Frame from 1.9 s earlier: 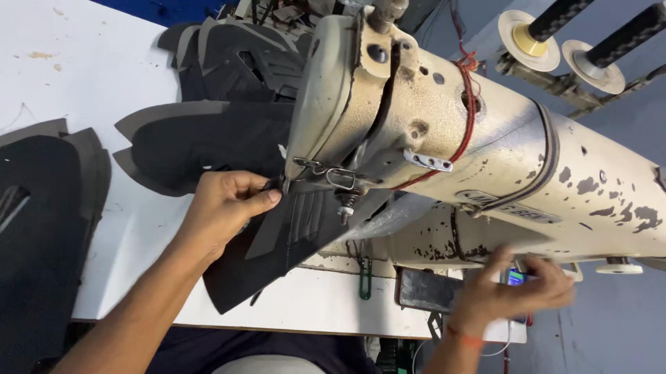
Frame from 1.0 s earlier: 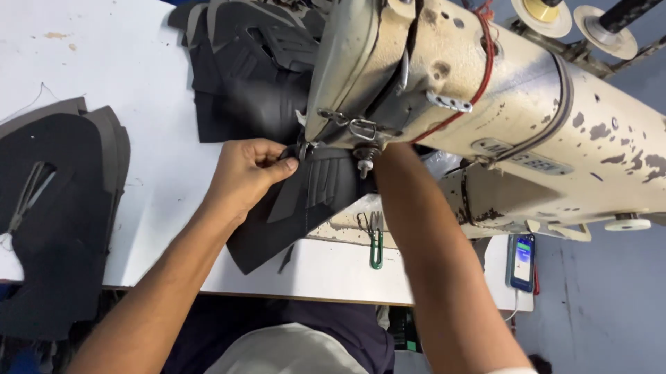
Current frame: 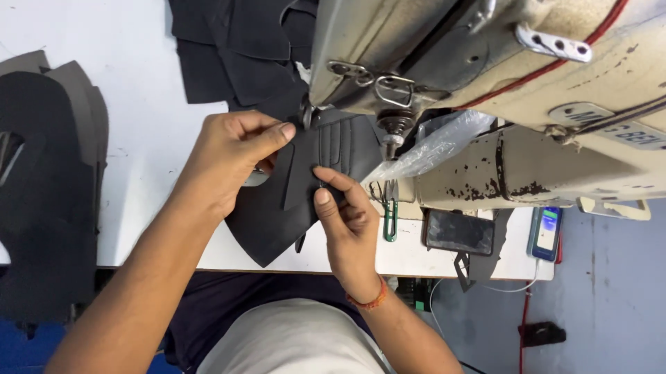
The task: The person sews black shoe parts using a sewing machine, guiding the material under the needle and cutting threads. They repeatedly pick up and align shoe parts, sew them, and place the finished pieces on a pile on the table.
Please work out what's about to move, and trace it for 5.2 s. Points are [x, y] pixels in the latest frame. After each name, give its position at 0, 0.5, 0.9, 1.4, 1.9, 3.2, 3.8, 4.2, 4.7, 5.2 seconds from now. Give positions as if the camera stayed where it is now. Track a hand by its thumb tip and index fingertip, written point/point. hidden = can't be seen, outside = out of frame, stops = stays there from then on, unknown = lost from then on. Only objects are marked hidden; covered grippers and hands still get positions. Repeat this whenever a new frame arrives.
black shoe upper with grey edge: [307, 171] [316, 173] [315, 173] [310, 176] [296, 169] [298, 161] [296, 163] [295, 153] [293, 153] [295, 174]
left hand: [290, 128]/[293, 136] [304, 146]/[297, 144] [305, 150]/[302, 142] [304, 163]/[294, 166] [298, 151]/[290, 144] [301, 172]/[291, 163] [297, 160]/[284, 154] [293, 145]/[278, 136] [296, 151]/[283, 141] [309, 142]/[296, 108]
right hand: [318, 192]/[317, 173] [320, 188]/[342, 162] [314, 196]/[341, 168] [316, 189]/[341, 158] [321, 181]/[333, 140] [319, 232]/[336, 190] [316, 219]/[332, 177] [310, 203]/[329, 160] [309, 209]/[332, 168] [364, 174]/[366, 165]

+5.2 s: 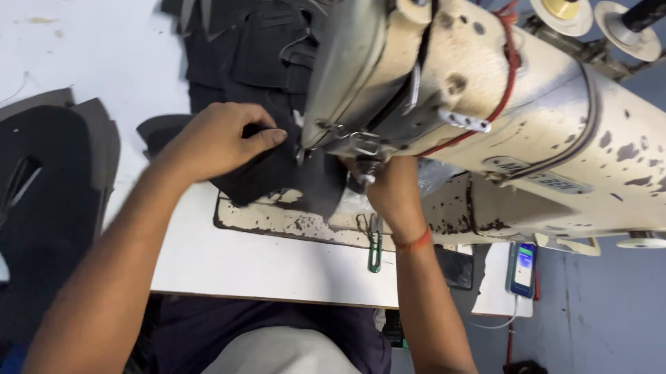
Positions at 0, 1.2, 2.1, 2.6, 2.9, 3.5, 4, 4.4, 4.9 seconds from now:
black shoe upper with grey edge: [273, 171] [270, 139] [251, 128] [245, 134] [204, 150] [221, 145] [244, 55] [237, 55] [227, 69]
left hand: [283, 140]/[271, 111] [280, 154]/[274, 155] [274, 135]/[272, 130] [280, 128]/[273, 129] [266, 148]/[257, 138] [295, 167]/[300, 183] [282, 120]/[284, 125] [269, 122]/[277, 122] [277, 123]/[275, 135]
right hand: [338, 170]/[340, 163] [302, 173]/[306, 137] [296, 184]/[302, 140] [299, 178]/[310, 164] [293, 177]/[307, 148] [298, 178]/[313, 146] [319, 169]/[310, 145] [332, 170]/[300, 141] [537, 193]/[543, 208]

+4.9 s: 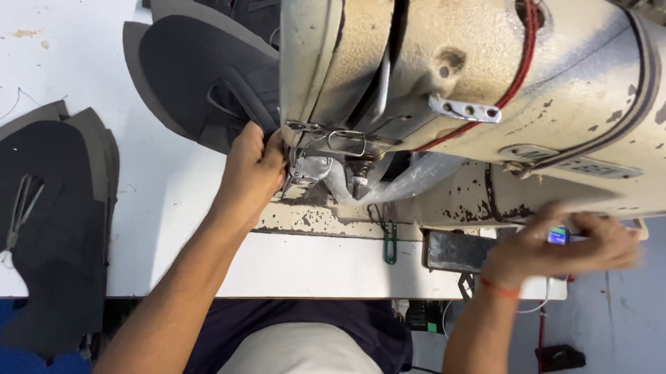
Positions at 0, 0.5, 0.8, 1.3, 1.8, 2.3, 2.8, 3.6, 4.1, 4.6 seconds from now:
black shoe upper with grey edge: [219, 88] [220, 82] [243, 95] [229, 48] stops
black shoe upper with grey edge: [52, 213] [52, 213] [52, 213] outside [68, 243] [233, 230] [281, 254] [292, 221] [327, 232] [325, 235]
left hand: [285, 132]/[284, 144] [283, 132]/[282, 151] [215, 154]/[201, 121] [140, 200]/[76, 175] [170, 261]/[94, 241] [196, 295]/[190, 287] [247, 281]/[246, 265] [295, 251]/[292, 233] [305, 271]/[306, 252] [303, 273]/[302, 262]
right hand: [558, 203]/[566, 218] [542, 203]/[566, 211] [340, 273]/[338, 263] [308, 290]/[311, 285] [279, 317]/[286, 255] [362, 159]/[348, 133] [414, 252]/[383, 242] [297, 259]/[299, 227] [332, 263]/[338, 251] [328, 270]/[334, 260]

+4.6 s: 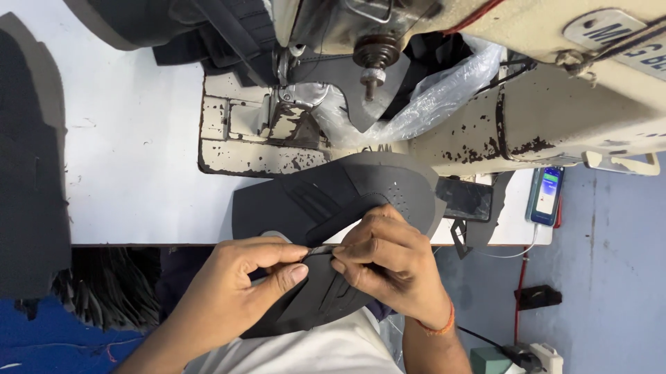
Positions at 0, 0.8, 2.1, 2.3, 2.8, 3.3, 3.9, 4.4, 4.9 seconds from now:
black shoe upper with grey edge: [333, 229] [325, 225] [180, 113] [179, 116] [175, 137] [243, 170] [257, 168] [265, 188] [248, 196]
left hand: [307, 270]/[307, 257] [313, 256]/[310, 248] [267, 173]/[266, 168] [267, 171]/[266, 162] [268, 175]/[268, 168] [273, 170]/[274, 162] [277, 155]/[275, 149] [265, 149]/[265, 146] [264, 139]/[261, 134]
right hand: [337, 268]/[344, 257] [332, 259]/[337, 245] [292, 184]/[287, 161] [292, 184]/[290, 162] [286, 195]/[285, 171] [591, 218]/[604, 221] [360, 153]/[352, 138] [352, 68]/[355, 52] [283, 206]/[297, 163]

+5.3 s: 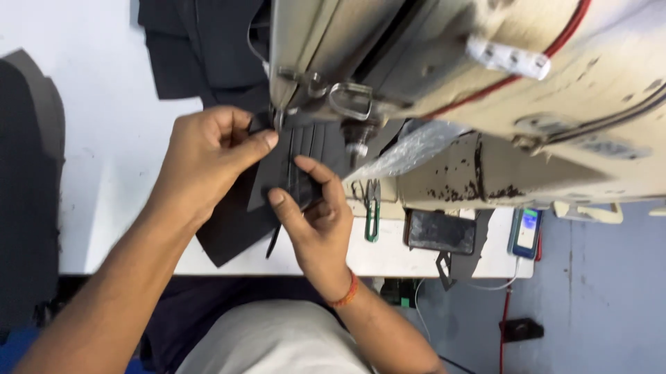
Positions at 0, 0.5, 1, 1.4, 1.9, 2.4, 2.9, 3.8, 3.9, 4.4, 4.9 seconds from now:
black shoe upper with grey edge: [281, 171] [275, 173] [268, 162] [266, 166] [269, 171] [278, 158] [274, 148] [265, 156] [262, 148] [225, 184] [237, 207]
left hand: [272, 139]/[266, 136] [276, 157]/[269, 153] [274, 155]/[267, 126] [277, 154]/[284, 123] [283, 172]/[281, 152] [280, 163]/[267, 164] [279, 136]/[269, 142] [265, 119]/[258, 116] [239, 108]/[231, 126] [287, 221]/[277, 204] [249, 143]/[236, 138]
right hand: [274, 197]/[297, 163] [285, 186]/[306, 151] [297, 168]/[310, 138] [302, 168]/[311, 145] [314, 176]/[319, 163] [291, 218]/[311, 171] [290, 188]/[306, 149] [287, 203]/[302, 163] [305, 200]/[311, 170] [299, 168]/[305, 137] [289, 177]/[290, 147]

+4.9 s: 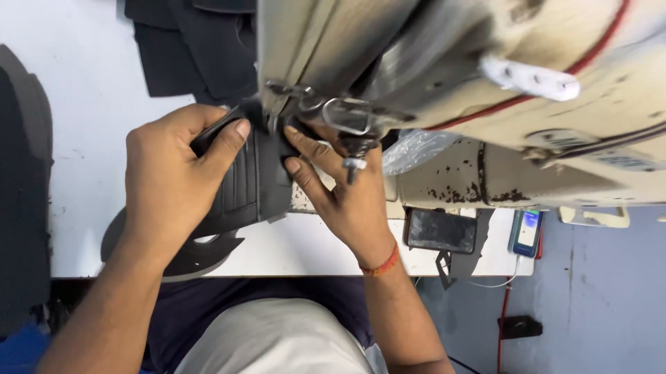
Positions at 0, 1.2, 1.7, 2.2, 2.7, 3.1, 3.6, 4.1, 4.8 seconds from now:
black shoe upper with grey edge: [229, 192] [199, 166] [177, 145] [207, 37] [203, 27] [186, 7] [170, 5] [261, 57] hidden
black shoe upper with grey edge: [23, 187] [23, 187] [23, 187] [23, 187] [23, 187] [23, 187] [23, 187] [23, 187] outside
left hand: [246, 124]/[233, 118] [261, 89]/[257, 59] [283, 171]/[273, 168] [269, 95]/[263, 109] [270, 81]/[266, 94] [272, 76]/[272, 81] [233, 103]/[231, 120] [199, 76]/[192, 65] [95, 135]/[16, 96]
right hand: [287, 164]/[291, 131] [280, 177]/[301, 147] [281, 165]/[304, 131] [297, 161]/[295, 135] [311, 159]/[295, 124] [496, 201]/[525, 206] [533, 185]/[559, 192] [285, 251]/[289, 247] [288, 246]/[292, 242]

